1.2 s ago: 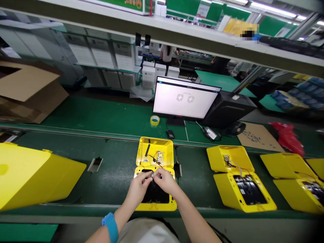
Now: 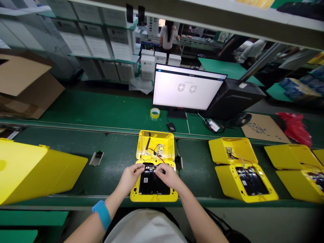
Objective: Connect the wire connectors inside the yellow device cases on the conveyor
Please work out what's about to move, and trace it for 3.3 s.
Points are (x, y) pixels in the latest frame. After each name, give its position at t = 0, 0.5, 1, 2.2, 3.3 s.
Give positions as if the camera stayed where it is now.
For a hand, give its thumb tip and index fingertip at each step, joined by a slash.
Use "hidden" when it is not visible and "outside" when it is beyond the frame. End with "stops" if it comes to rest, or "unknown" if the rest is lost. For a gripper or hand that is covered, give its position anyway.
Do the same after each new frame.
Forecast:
wires with white connectors: (153, 168) (151, 169) (151, 169) (151, 168) (154, 161)
left hand: (144, 168)/(145, 166) (151, 171)/(151, 169) (150, 171)/(150, 169) (149, 169)/(151, 166) (141, 166)/(144, 165)
right hand: (157, 171)/(157, 174) (154, 170)/(153, 172) (153, 170)/(153, 172) (152, 167)/(153, 170) (160, 167)/(160, 155)

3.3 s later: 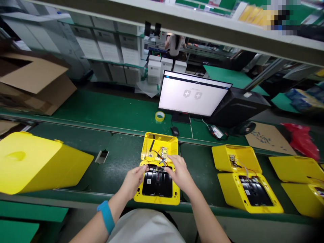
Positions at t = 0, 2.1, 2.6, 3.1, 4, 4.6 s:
yellow device case with hinged lid: (40, 163) (37, 164) (1, 162) (26, 154) (32, 156) (48, 159)
left hand: (147, 166)/(149, 166) outside/(1, 160) outside outside/(9, 120) (20, 129)/(28, 129) (49, 122)/(55, 125)

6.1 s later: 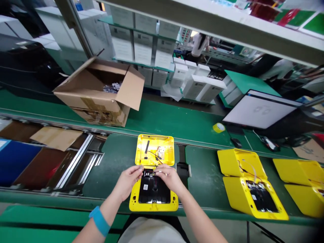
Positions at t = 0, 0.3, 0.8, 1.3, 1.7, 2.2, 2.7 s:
left hand: (143, 169)/(143, 166) (145, 177)/(146, 172) (146, 179)/(147, 175) (147, 181)/(148, 175) (147, 179)/(148, 174) (146, 176)/(148, 171) (146, 174)/(149, 171)
right hand: (157, 173)/(153, 171) (152, 173)/(151, 171) (151, 177)/(150, 180) (151, 179)/(150, 182) (151, 178)/(150, 181) (151, 175)/(150, 178) (150, 173)/(150, 176)

